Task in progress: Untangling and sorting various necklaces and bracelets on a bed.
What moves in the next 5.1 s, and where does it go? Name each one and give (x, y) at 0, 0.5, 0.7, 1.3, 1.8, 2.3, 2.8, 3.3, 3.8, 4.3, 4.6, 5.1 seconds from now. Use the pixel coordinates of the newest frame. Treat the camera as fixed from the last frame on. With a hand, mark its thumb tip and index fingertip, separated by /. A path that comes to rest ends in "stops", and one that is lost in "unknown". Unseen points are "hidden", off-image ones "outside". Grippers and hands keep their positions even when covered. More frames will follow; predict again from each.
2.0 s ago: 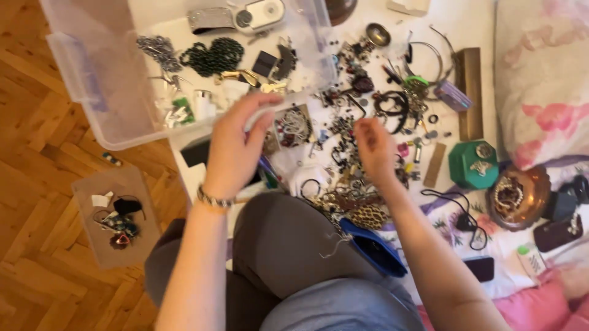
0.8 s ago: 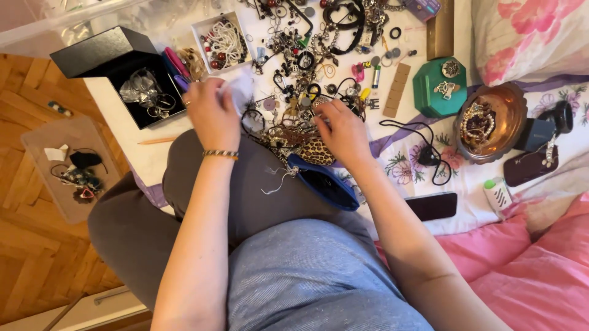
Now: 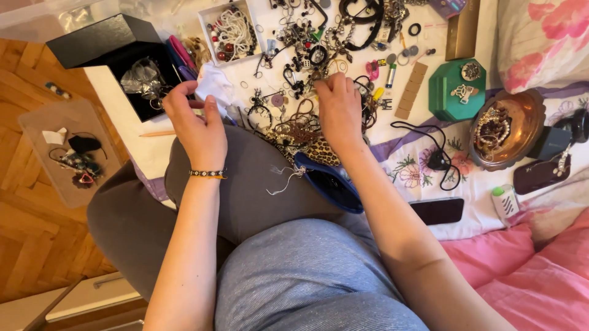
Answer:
brown cord necklace: (300, 127) (300, 127) (300, 127) (297, 139) (297, 137) (296, 142) (285, 143) (233, 186) (238, 189) (275, 174) (285, 189) (240, 185)
small cream rectangular piece: hidden (278, 93) (293, 73) (299, 83) stops
left hand: (212, 98)/(195, 84) (215, 98)/(200, 86) (216, 99)/(200, 88) (217, 100)/(202, 89) (217, 101)/(204, 91) (223, 102)/(214, 94) (277, 142)/(277, 146) (121, 174)/(144, 166) (109, 191)/(126, 186) (268, 216)/(236, 170) (263, 203)/(261, 196) (159, 188)/(171, 195)
right hand: (318, 102)/(313, 87) (284, 103)/(285, 87) (299, 86)/(302, 67) (300, 138)/(305, 127) (278, 96)/(283, 94) (296, 148)/(297, 140) (291, 149)/(290, 145) (305, 178)/(304, 180) (357, 159)/(360, 160) (292, 195)/(300, 190) (308, 178)/(323, 182) (326, 148)/(334, 159)

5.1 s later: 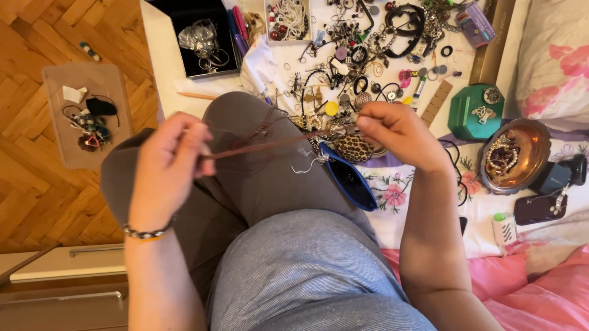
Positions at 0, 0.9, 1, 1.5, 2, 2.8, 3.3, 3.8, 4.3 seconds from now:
brown cord necklace: (274, 143) (238, 141) (249, 141) (298, 171) (320, 175) (315, 179) (309, 223) (292, 220) (299, 220)
left hand: (200, 128)/(208, 139) (211, 150)/(210, 143) (230, 152)/(227, 135) (292, 185)/(290, 170) (273, 193)/(272, 181) (282, 213)/(281, 200) (294, 241)/(291, 228) (275, 240)/(275, 230) (264, 234)/(265, 221)
right hand: (360, 123)/(364, 136) (261, 137)/(261, 127) (274, 141)/(272, 136) (309, 165)/(301, 172) (313, 147)/(320, 124) (328, 185)/(326, 178) (320, 208)/(314, 183) (312, 232)/(300, 205) (321, 229)/(316, 219)

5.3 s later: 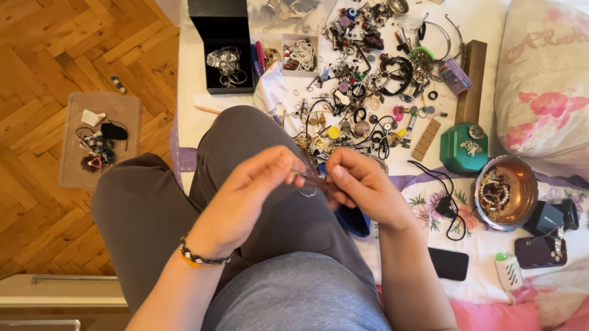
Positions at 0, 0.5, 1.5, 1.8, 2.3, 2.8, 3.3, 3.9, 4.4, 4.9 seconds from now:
brown cord necklace: (315, 179) (288, 134) (283, 121) (291, 115) (263, 148) (298, 157) (278, 166) (293, 162) (294, 171) (292, 168)
left hand: (286, 162)/(299, 177) (205, 60)/(239, 83) (246, 84)/(280, 80) (272, 110)/(305, 100) (192, 109)/(201, 114) (296, 186)/(281, 178) (260, 161)/(256, 176) (291, 183)/(286, 174) (276, 179)/(268, 171) (283, 189)/(277, 181)
right hand: (334, 171)/(331, 184) (360, 161)/(366, 179) (361, 138)/(356, 148) (302, 151)/(299, 120) (322, 143)/(309, 139) (310, 152)/(311, 160) (325, 147)/(318, 176) (323, 144)/(311, 161) (306, 167)/(302, 166) (309, 166)/(307, 164)

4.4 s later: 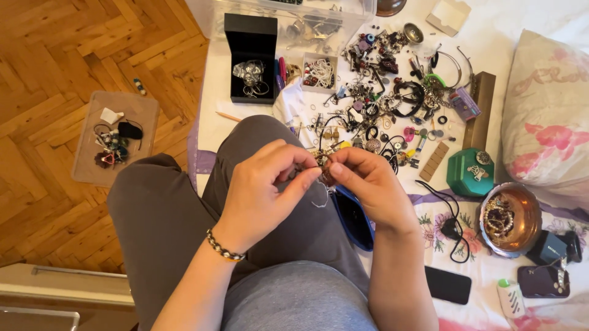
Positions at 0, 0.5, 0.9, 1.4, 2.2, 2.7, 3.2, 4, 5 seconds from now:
brown cord necklace: (326, 170) (326, 167) (325, 166) (321, 175) (323, 170) (319, 166) (322, 166) (307, 166) (312, 160)
left hand: (314, 174)/(308, 166) (322, 182)/(317, 175) (321, 176)/(314, 170) (311, 179)/(306, 171) (314, 173)/(314, 170) (311, 168)/(307, 157) (311, 167)/(313, 162) (298, 162)/(284, 163) (311, 160)/(306, 155)
right hand: (334, 169)/(329, 169) (337, 168)/(335, 166) (332, 176)/(332, 161) (333, 174)/(333, 167) (331, 176)/(331, 170) (331, 169)/(332, 167) (333, 167)/(332, 166) (317, 176)/(320, 175) (315, 171)/(316, 160)

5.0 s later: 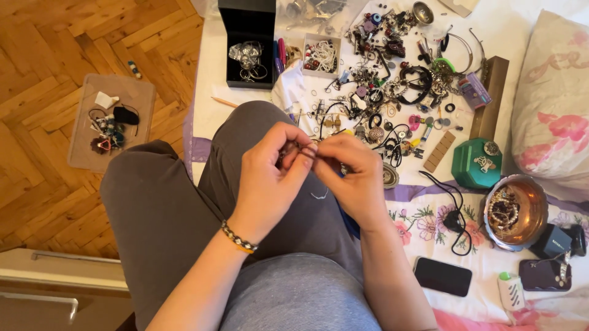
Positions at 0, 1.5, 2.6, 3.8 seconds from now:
brown cord necklace: (312, 152) (302, 134) (294, 154) (280, 163)
left hand: (311, 151)/(305, 146) (204, 111)/(201, 101) (218, 118)/(231, 128) (253, 143)/(288, 147)
right hand: (315, 162)/(315, 151) (468, 125)/(434, 130) (408, 152)/(432, 146) (287, 178)/(281, 158)

